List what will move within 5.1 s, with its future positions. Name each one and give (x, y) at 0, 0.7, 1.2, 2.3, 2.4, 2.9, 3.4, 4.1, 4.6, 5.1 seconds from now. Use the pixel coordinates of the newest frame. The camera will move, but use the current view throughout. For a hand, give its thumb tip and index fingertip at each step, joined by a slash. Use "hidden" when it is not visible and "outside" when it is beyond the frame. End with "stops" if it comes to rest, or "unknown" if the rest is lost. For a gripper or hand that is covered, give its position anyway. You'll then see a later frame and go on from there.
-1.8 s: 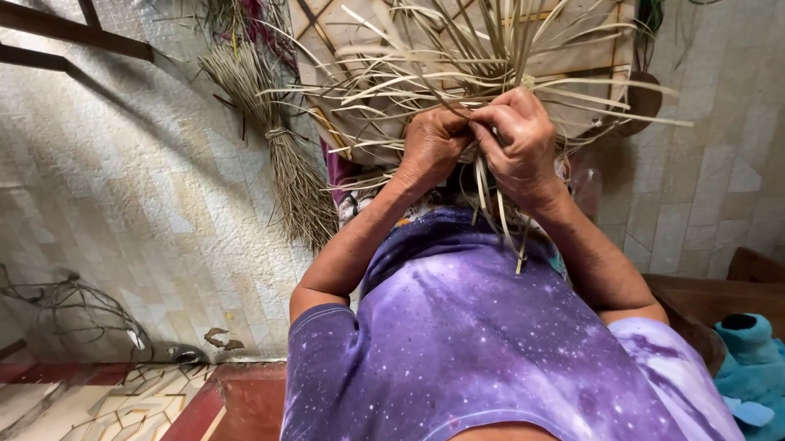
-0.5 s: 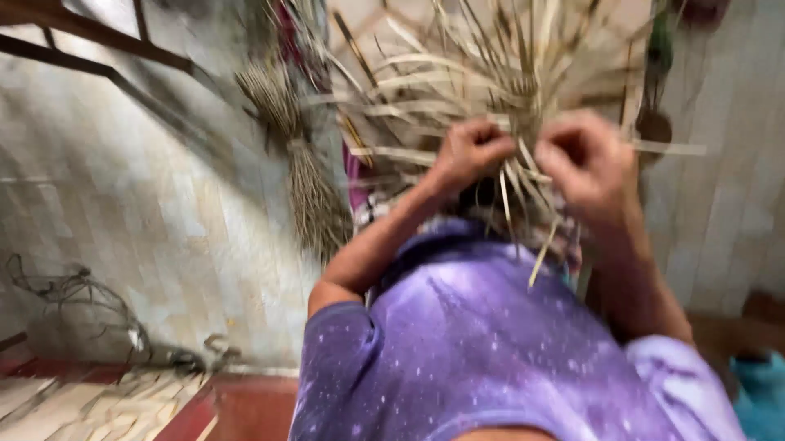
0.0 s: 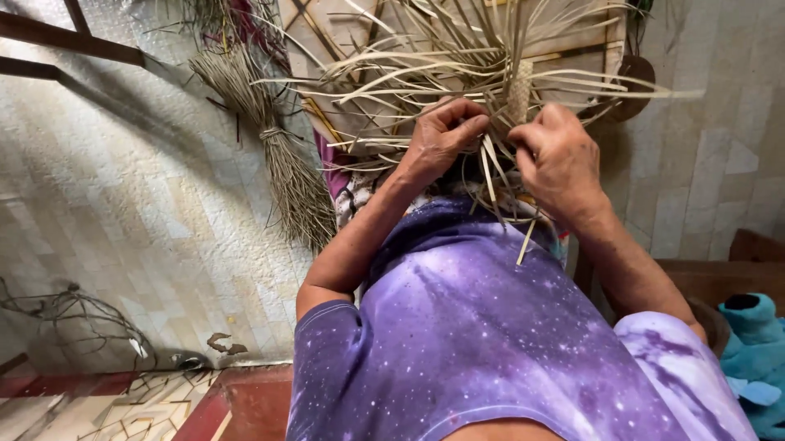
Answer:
partly woven straw piece with loose strands: (510, 96) (503, 82) (489, 76) (501, 88) (499, 86) (500, 81) (496, 79) (489, 78) (503, 86) (502, 84)
left hand: (487, 118)/(487, 116) (487, 114)/(490, 110) (473, 116)/(469, 119) (489, 115)/(481, 119) (489, 118)/(485, 123) (484, 115)/(484, 117) (485, 113)/(483, 113) (477, 106)/(472, 124) (487, 110)/(488, 116) (495, 114)/(494, 116)
right hand: (519, 144)/(515, 141) (506, 129)/(488, 116) (490, 112)/(485, 100) (489, 139)/(500, 137) (485, 135)/(507, 136) (499, 127)/(488, 130) (500, 105)/(496, 106) (487, 126)/(490, 120) (515, 133)/(514, 141) (505, 140)/(498, 133)

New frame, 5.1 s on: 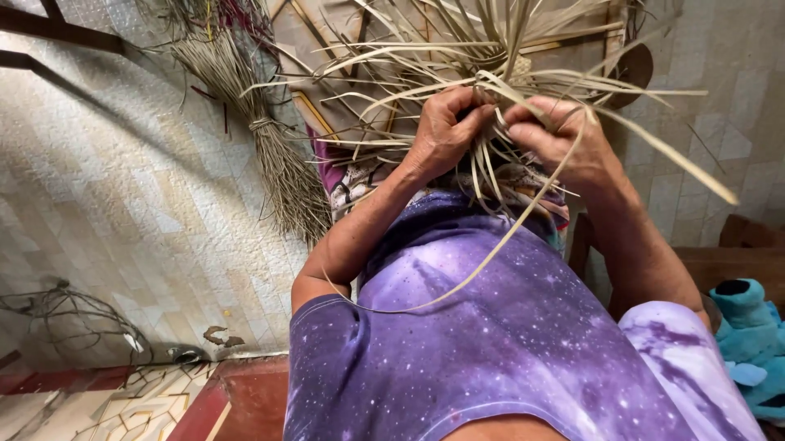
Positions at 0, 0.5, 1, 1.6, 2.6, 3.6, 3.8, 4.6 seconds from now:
partly woven straw piece with loose strands: (504, 76) (492, 75) (482, 69) (489, 70) (484, 84) (494, 28) (465, 32) (483, 31)
left hand: (495, 107)/(495, 109) (479, 102)/(481, 110) (492, 106)/(494, 85) (484, 99)/(478, 104) outside/(405, 6) (483, 72)/(479, 74) (450, 57)/(445, 64) (478, 75)/(476, 73)
right hand: (507, 135)/(499, 128) (499, 123)/(496, 87) (494, 93)/(488, 88) (481, 137)/(489, 130) (473, 142)/(480, 163) (482, 97)/(475, 110) (434, 140)/(462, 124) (479, 66)/(483, 53)

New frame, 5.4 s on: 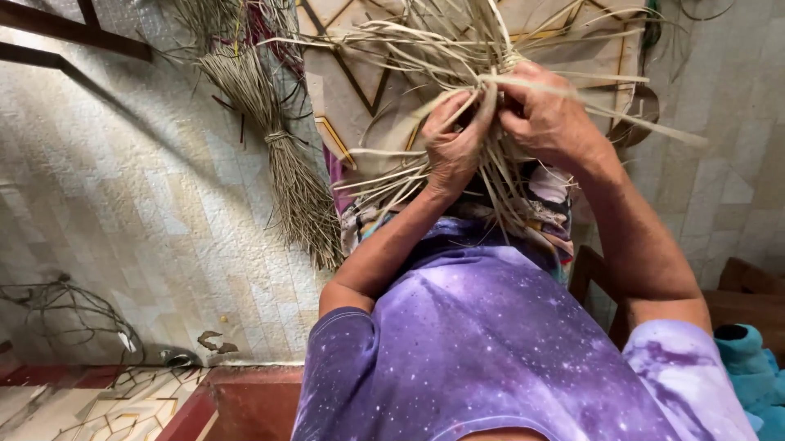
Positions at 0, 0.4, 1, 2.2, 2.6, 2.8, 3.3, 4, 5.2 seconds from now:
partly woven straw piece with loose strands: (500, 74) (499, 78) (493, 87) (514, 102) (520, 103) (513, 105) (505, 110) (509, 107) (528, 122)
left hand: (494, 96)/(491, 97) (486, 112)/(483, 107) (494, 118)/(486, 109) (481, 173)/(477, 180) (491, 128)/(486, 123) (488, 142)/(485, 138) (481, 149)/(482, 141) (487, 148)/(491, 142) (508, 151)/(507, 149)
right hand: (501, 109)/(483, 94) (502, 122)/(486, 100) (502, 118)/(505, 115) (510, 123)/(522, 111) (517, 129)/(539, 112) (510, 131)/(529, 112) (510, 139)/(526, 120) (495, 144)/(491, 132) (518, 170)/(523, 167)

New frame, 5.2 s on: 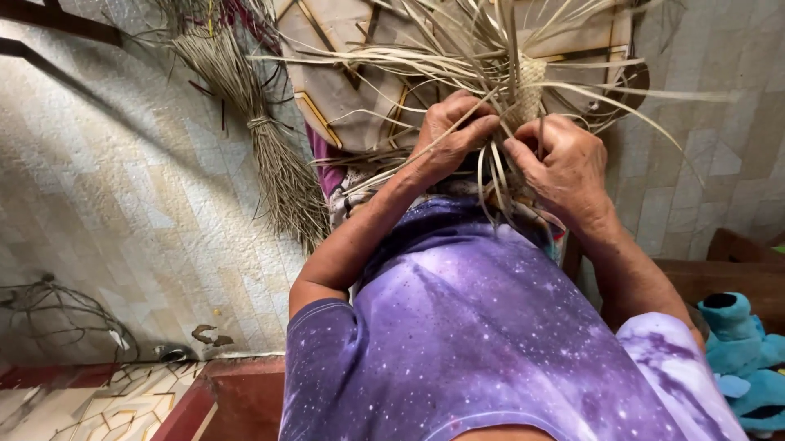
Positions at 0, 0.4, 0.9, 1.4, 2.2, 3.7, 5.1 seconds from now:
left hand: (499, 120)/(497, 118) (503, 124)/(499, 120) (491, 118)/(487, 116) (499, 111)/(495, 120) (503, 111)/(500, 114) (504, 110)/(501, 114) (500, 114)/(508, 105)
right hand: (510, 139)/(515, 137) (515, 117)/(496, 103) (506, 110)/(499, 102) (496, 136)/(499, 126) (518, 135)/(518, 126) (529, 154)/(535, 142) (522, 111)/(522, 98)

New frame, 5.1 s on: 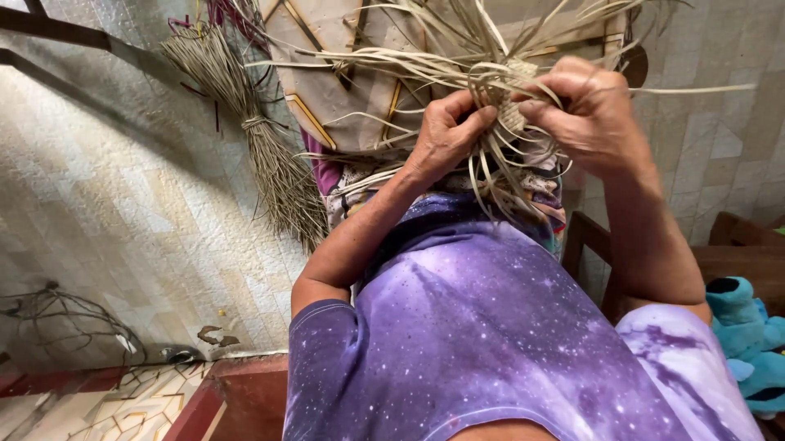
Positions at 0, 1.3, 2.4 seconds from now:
partly woven straw piece with loose strands: (508, 91) (506, 83) (487, 68)
left hand: (493, 110)/(501, 100) (498, 103)/(494, 118) (473, 94)/(472, 92)
right hand: (515, 106)/(515, 94) (504, 127)/(511, 120) (476, 129)/(487, 153)

